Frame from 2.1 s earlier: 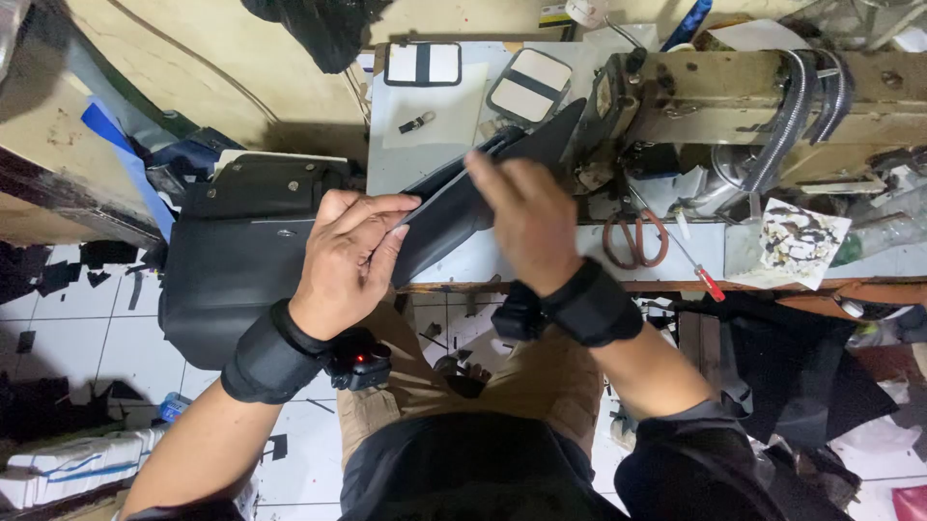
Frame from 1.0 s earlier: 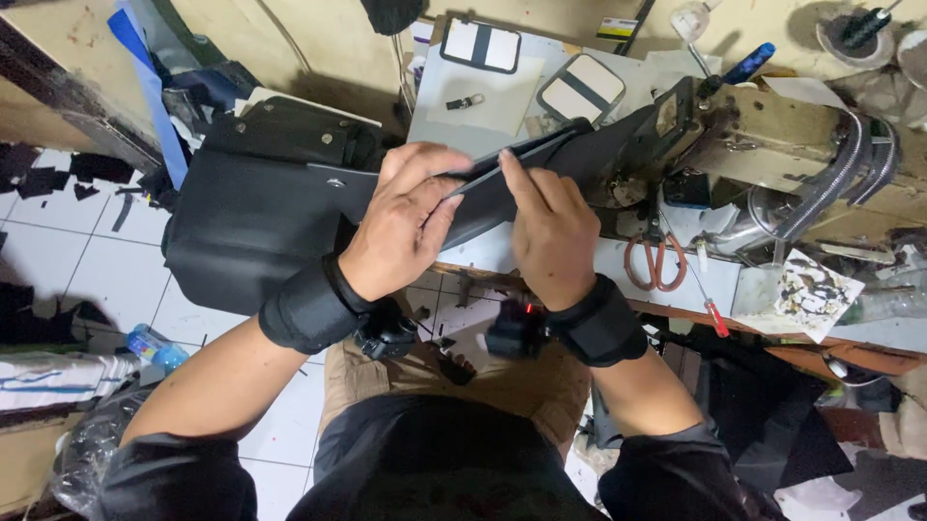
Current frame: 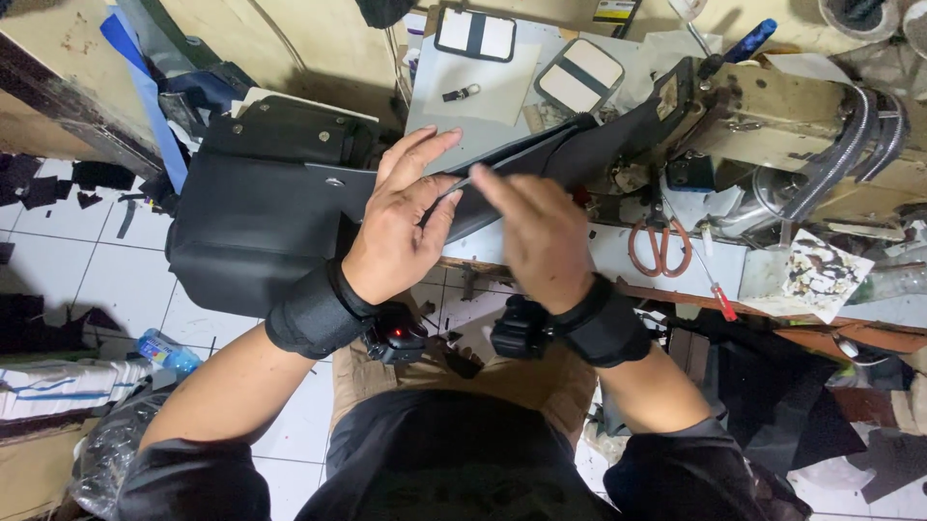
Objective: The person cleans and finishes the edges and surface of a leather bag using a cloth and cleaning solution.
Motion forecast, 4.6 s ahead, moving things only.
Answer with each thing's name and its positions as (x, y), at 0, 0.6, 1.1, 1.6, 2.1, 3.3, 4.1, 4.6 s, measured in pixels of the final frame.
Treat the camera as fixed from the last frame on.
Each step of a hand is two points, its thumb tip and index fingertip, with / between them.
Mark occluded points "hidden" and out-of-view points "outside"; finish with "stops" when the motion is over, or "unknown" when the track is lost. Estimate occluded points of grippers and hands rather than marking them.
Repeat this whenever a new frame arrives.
black leather bag with flap: (519, 166) (522, 164) (515, 160) (509, 160) (501, 164) (507, 164) (371, 165) (426, 178)
small pinkish-brown cloth piece: hidden (495, 159) hidden hidden hidden (425, 193) (506, 201) (523, 82)
left hand: (454, 201)/(460, 187) (453, 200)/(459, 186) (440, 200)/(441, 187) (433, 206)/(429, 197) (425, 212)/(425, 199) (423, 204)/(423, 200) (225, 89)/(244, 125) (319, 160)/(342, 185)
right hand: (503, 195)/(481, 168) (530, 190)/(498, 154) (497, 200)/(463, 167) (494, 205)/(459, 168) (493, 206)/(455, 176) (459, 232)/(422, 200) (511, 219)/(499, 189) (530, 102)/(515, 68)

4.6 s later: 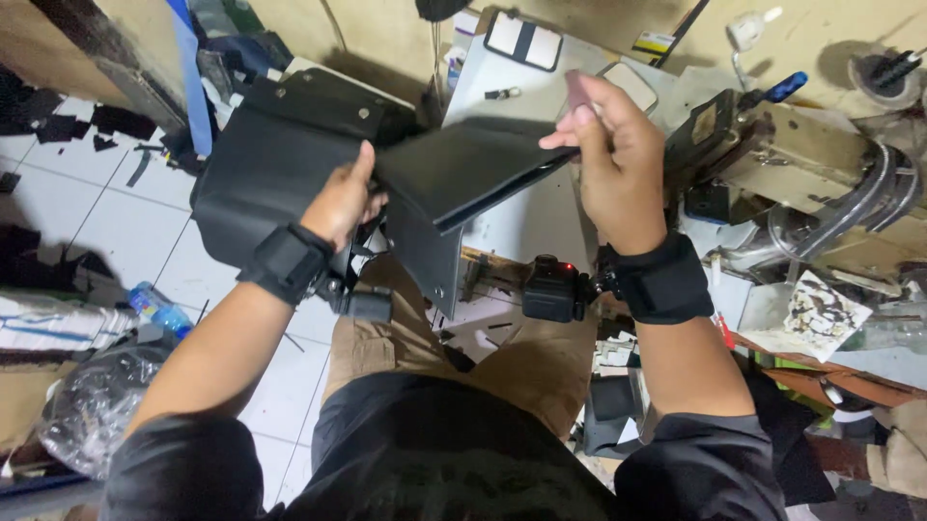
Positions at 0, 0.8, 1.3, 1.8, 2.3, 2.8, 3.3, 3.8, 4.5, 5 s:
black leather bag with flap: (463, 174) (480, 149) (521, 128) (513, 132) (511, 131) (501, 133) (519, 133) stops
small pinkish-brown cloth piece: (577, 91) (540, 53) (479, 130) (497, 120) (447, 144) (463, 137) (479, 130) (494, 123) (459, 142) (433, 157)
left hand: (361, 145)/(377, 172) (438, 169)/(437, 147) (443, 164)/(434, 147) (448, 168)/(437, 160) (450, 168)/(440, 162) (447, 172)/(436, 168) (447, 172)/(442, 163) (444, 169)/(437, 164) (444, 170)/(441, 160) (439, 171)/(434, 169)
right hand: (581, 110)/(571, 78) (543, 68)/(527, 41) (493, 157)/(479, 126) (510, 143)/(497, 119) (468, 170)/(448, 140) (519, 169)/(503, 119) (559, 147)/(542, 109) (504, 148)/(489, 118) (502, 161)/(481, 129) (466, 179)/(431, 151)

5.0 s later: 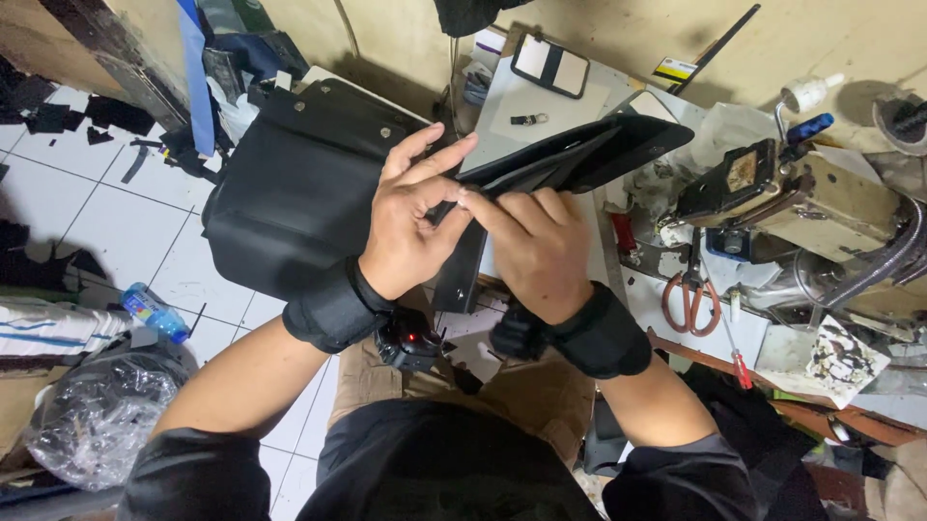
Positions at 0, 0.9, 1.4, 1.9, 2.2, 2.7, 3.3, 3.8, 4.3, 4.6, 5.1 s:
small pinkish-brown cloth piece: (463, 194) hidden hidden (605, 135) hidden hidden hidden hidden hidden hidden hidden
right hand: (497, 216)/(463, 189) (522, 210)/(501, 171) (619, 159)/(610, 123) (619, 162)/(608, 129) (600, 169)/(591, 138) (598, 177)/(595, 131) (591, 168)/(578, 140) (550, 176)/(543, 148) (527, 199)/(512, 171) (496, 214)/(479, 186) (535, 206)/(520, 173)

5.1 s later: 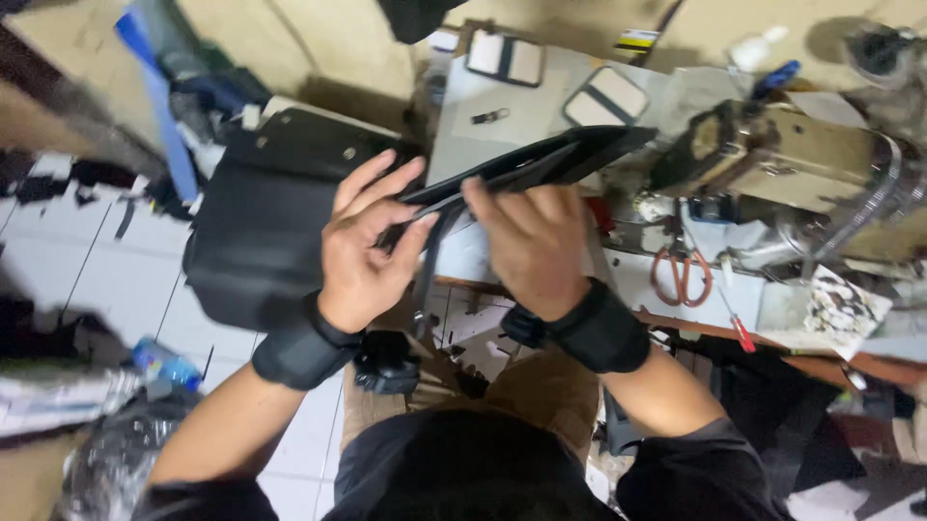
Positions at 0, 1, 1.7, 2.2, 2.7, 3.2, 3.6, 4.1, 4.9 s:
black leather bag with flap: (519, 169) (503, 175) (498, 174) (499, 170) (497, 174) (494, 170) (505, 165) (512, 169) (498, 169)
small pinkish-brown cloth piece: hidden hidden (569, 126) (563, 120) (564, 123) (549, 121) hidden hidden (541, 126)
right hand: (492, 210)/(469, 180) (569, 166)/(555, 135) (577, 150)/(566, 121) (575, 144)/(563, 116) (577, 148)/(561, 119) (558, 150)/(542, 126) (499, 185)/(487, 166) (508, 199)/(494, 173) (548, 153)/(536, 120)

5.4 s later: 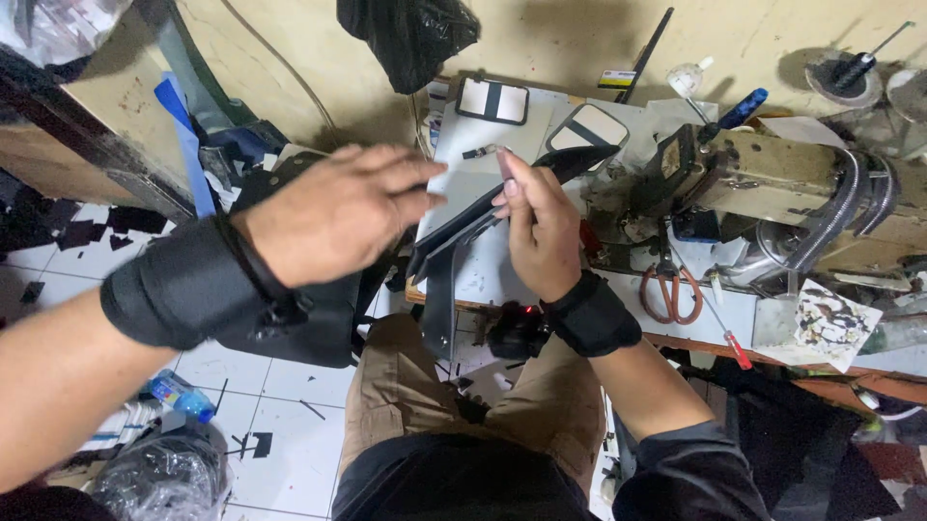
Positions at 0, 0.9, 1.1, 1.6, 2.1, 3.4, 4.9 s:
black leather bag with flap: (485, 217) (473, 246) (469, 243) (442, 210) (442, 211) (446, 203) (439, 222)
small pinkish-brown cloth piece: (505, 165) (508, 169) (559, 163) (530, 172) (502, 180) (403, 212) (446, 188)
left hand: (408, 223)/(431, 203) (477, 181)/(508, 143) (439, 184)/(454, 145) (398, 179)/(375, 162) (401, 217)/(403, 188) (399, 233)/(395, 223) (402, 249)/(402, 233)
right hand: (511, 183)/(500, 150) (515, 180)/(502, 152) (570, 178)/(557, 144) (625, 221)/(606, 180) (503, 194)/(499, 173) (425, 228)/(398, 207) (457, 211)/(441, 187)

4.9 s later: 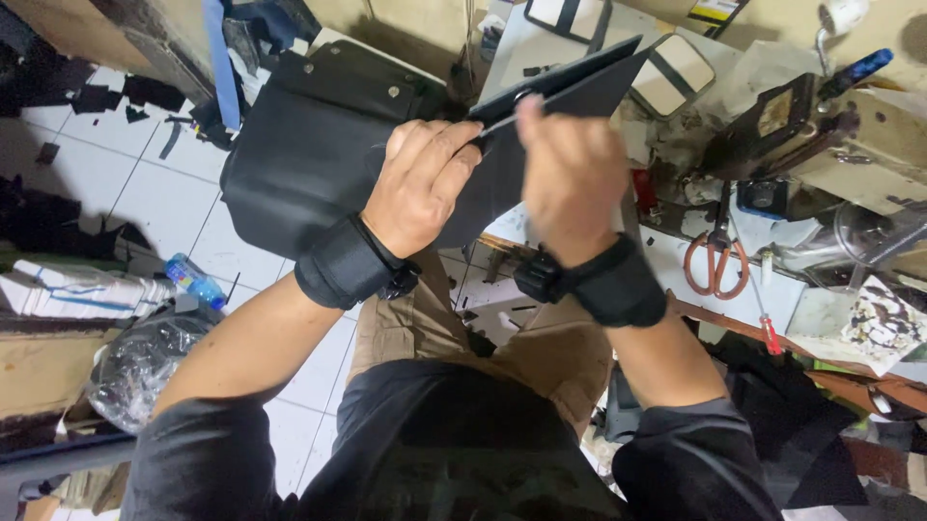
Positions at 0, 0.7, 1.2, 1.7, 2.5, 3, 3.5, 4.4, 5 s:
black leather bag with flap: (514, 145) (530, 132) (538, 134) (541, 140) (549, 132) (560, 118) (558, 120) (562, 128) (563, 129)
small pinkish-brown cloth piece: (529, 104) (545, 96) (547, 98) (555, 103) (527, 113) (502, 128) (497, 139) (502, 136) (496, 146)
left hand: (466, 170)/(472, 151) (470, 164)/(479, 151) (473, 161)/(478, 154) (472, 163)/(481, 156) (471, 173)/(476, 167) (468, 174)/(481, 165) stops
right hand: (536, 134)/(524, 102) (551, 123)/(546, 95) (566, 122)/(545, 94) (582, 131)/(556, 106) (547, 133)/(538, 106) (521, 164)/(503, 125) (511, 177)/(496, 137) (514, 161)/(507, 129) (509, 163)/(500, 144)

